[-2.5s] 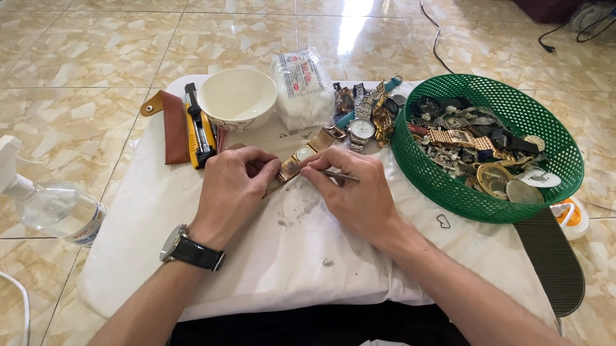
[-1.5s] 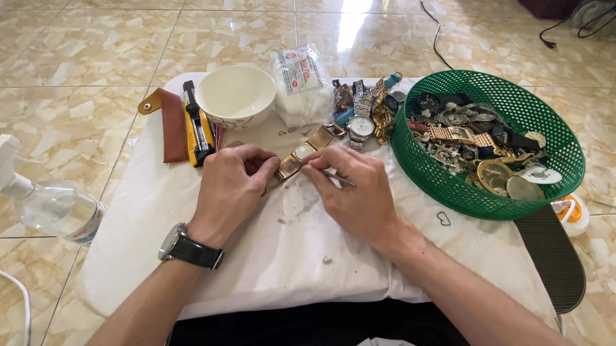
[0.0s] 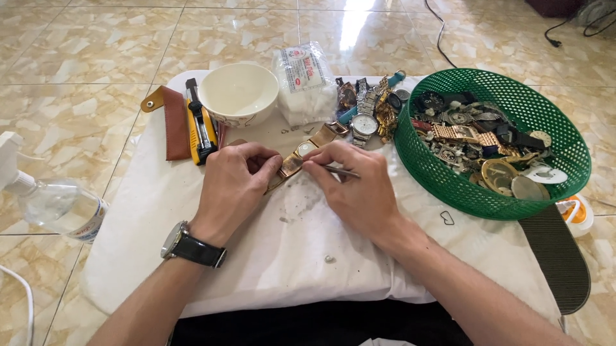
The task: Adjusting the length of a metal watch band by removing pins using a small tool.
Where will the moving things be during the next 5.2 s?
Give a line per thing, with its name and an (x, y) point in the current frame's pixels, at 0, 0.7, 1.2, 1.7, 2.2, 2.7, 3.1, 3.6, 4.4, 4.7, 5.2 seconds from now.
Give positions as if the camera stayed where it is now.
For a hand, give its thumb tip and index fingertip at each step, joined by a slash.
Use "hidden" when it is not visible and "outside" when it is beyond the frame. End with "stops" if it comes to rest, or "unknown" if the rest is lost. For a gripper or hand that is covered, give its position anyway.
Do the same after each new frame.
metal tweezers: (335, 169) (329, 175) (327, 175) (327, 177) (330, 178) (327, 182) (334, 166) (333, 167) (329, 166) (335, 166) (336, 172)
left hand: (276, 162)/(280, 159) (276, 163)/(280, 160) (277, 164)/(280, 161) (276, 163)/(279, 161) (274, 164)/(278, 160) (274, 162)/(279, 158) (274, 159)/(282, 154) (276, 167)/(281, 145) (279, 167)/(279, 146) (278, 166)/(279, 148) (278, 171)/(281, 162)
right hand: (303, 166)/(309, 172) (302, 171)/(307, 176) (301, 171)/(306, 177) (303, 172)/(306, 178) (303, 172)/(308, 178) (304, 171)/(309, 177) (304, 164)/(310, 162) (305, 166)/(307, 154) (301, 167)/(306, 163) (305, 163)/(308, 164) (303, 171)/(305, 177)

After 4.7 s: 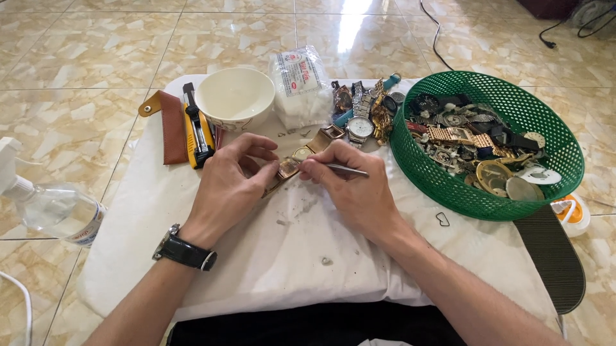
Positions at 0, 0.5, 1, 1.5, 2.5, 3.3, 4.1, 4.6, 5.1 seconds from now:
metal tweezers: (333, 167) (334, 174) (332, 175) (333, 173) (333, 176) (344, 158) (333, 169) stops
left hand: (276, 168)/(277, 150) (276, 173)/(279, 164) (274, 174)/(280, 164) (277, 172)/(287, 165) (277, 173)/(287, 166) (278, 165)/(281, 159) (273, 162)/(279, 148) stops
right hand: (302, 165)/(306, 165) (300, 173)/(302, 179) (301, 175)/(304, 180) (302, 172)/(306, 173) (305, 178)/(305, 178) (318, 151)/(322, 156) (298, 176)/(306, 159) (300, 172)/(307, 161) (301, 172)/(308, 163)

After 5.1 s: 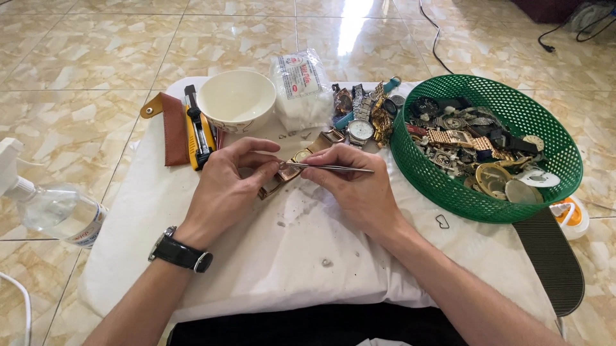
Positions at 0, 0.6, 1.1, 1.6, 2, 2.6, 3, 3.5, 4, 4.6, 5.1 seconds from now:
left hand: (278, 168)/(282, 147) (279, 164)/(278, 147) (281, 166)/(281, 151) (292, 185)/(281, 150) (290, 185)/(283, 151) (291, 184)/(284, 149) (289, 185)/(284, 150) (291, 183)/(285, 167) (288, 185)/(284, 172) (288, 184)/(285, 172) (289, 185)/(276, 170)
right hand: (301, 173)/(308, 165) (301, 177)/(309, 164) (300, 175)/(307, 165) (299, 177)/(307, 171) stops

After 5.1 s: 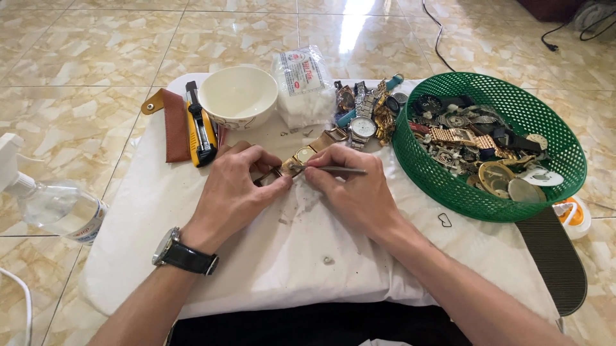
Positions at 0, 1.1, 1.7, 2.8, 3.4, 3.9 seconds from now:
metal tweezers: (333, 169) (328, 173) (330, 183) stops
right hand: (304, 175)/(308, 172) (302, 178)/(309, 178) (305, 181)/(310, 181) (304, 183)/(310, 184) (305, 186)/(310, 188) (303, 182)/(308, 183)

